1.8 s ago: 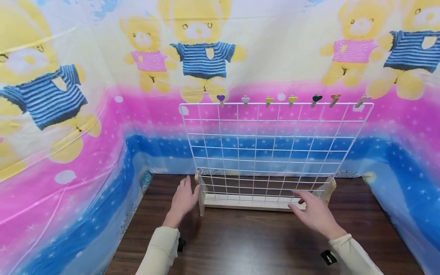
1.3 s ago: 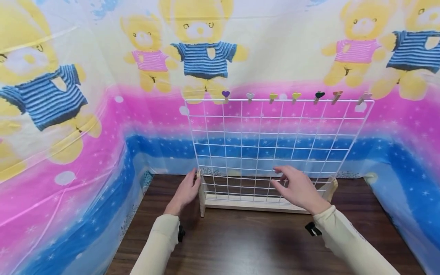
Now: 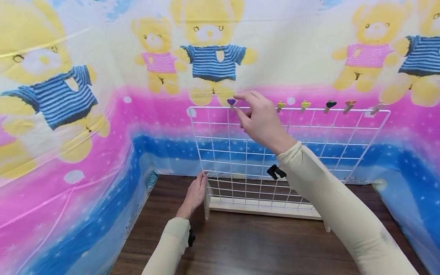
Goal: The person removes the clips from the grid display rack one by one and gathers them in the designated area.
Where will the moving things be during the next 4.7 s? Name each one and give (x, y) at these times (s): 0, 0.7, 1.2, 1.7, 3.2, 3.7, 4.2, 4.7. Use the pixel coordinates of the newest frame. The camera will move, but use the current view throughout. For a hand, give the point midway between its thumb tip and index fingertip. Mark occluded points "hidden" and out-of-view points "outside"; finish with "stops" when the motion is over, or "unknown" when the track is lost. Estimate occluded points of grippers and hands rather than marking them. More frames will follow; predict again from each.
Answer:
purple heart clip: (232, 103) (230, 102) (231, 103) (237, 112) (254, 218) (250, 232) (247, 235) (246, 235)
right hand: (228, 106) (223, 103) (225, 103) (231, 111) (247, 212) (243, 225) (240, 229) (239, 228)

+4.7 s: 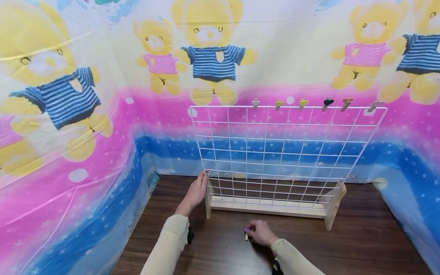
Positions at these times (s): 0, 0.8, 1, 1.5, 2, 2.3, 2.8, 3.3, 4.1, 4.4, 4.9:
white heart clip: (256, 104) (256, 104) (256, 104) (256, 104) (256, 104) (256, 104) (256, 104) (255, 104) (259, 109) (260, 127) (261, 167)
right hand: (240, 227) (244, 216) (246, 206) (253, 172) (255, 130) (252, 114) (247, 103) (246, 105) (250, 110) (252, 127) (252, 163)

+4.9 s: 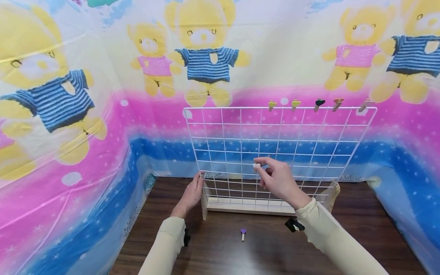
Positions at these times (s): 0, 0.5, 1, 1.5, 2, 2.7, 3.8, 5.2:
white heart clip: (256, 167) (257, 193) (260, 214) (257, 230) (255, 233) stops
right hand: (247, 164) (251, 189) (253, 209) (251, 223) (249, 228) (248, 228) (254, 203) (263, 134)

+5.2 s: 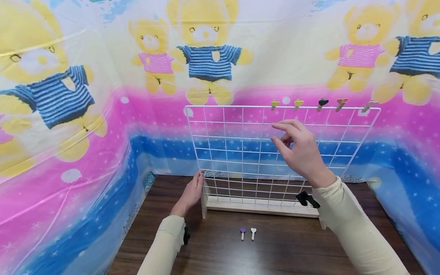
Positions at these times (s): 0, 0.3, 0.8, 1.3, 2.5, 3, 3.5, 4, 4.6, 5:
yellow heart clip: (274, 105) (274, 105) (274, 105) (274, 104) (275, 137) (275, 168) (269, 198) (267, 217) (267, 226) (267, 229)
right hand: (265, 133) (266, 119) (265, 106) (264, 106) (265, 137) (265, 166) (261, 192) (258, 211) (259, 221) (259, 223)

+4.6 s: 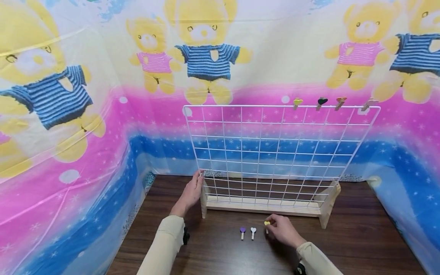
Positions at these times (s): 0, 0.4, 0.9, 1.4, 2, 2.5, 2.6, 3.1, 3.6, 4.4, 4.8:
right hand: (259, 220) (259, 223) (258, 225) (258, 225) (259, 221) (264, 205) (265, 201) (274, 176) (282, 146) (290, 108) (286, 102)

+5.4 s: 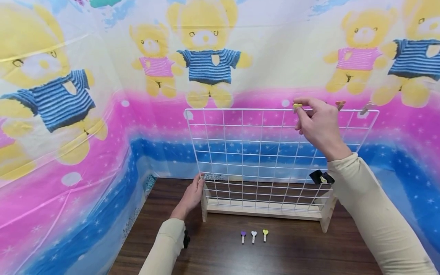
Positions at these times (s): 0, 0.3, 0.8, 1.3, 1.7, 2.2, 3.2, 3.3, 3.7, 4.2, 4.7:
yellow heart clip: (297, 108) (296, 108) (297, 111) (295, 138) (292, 164) (284, 199) (279, 236) (278, 236) (277, 236) stops
right hand: (285, 105) (285, 106) (287, 109) (284, 136) (282, 160) (276, 195) (270, 229) stops

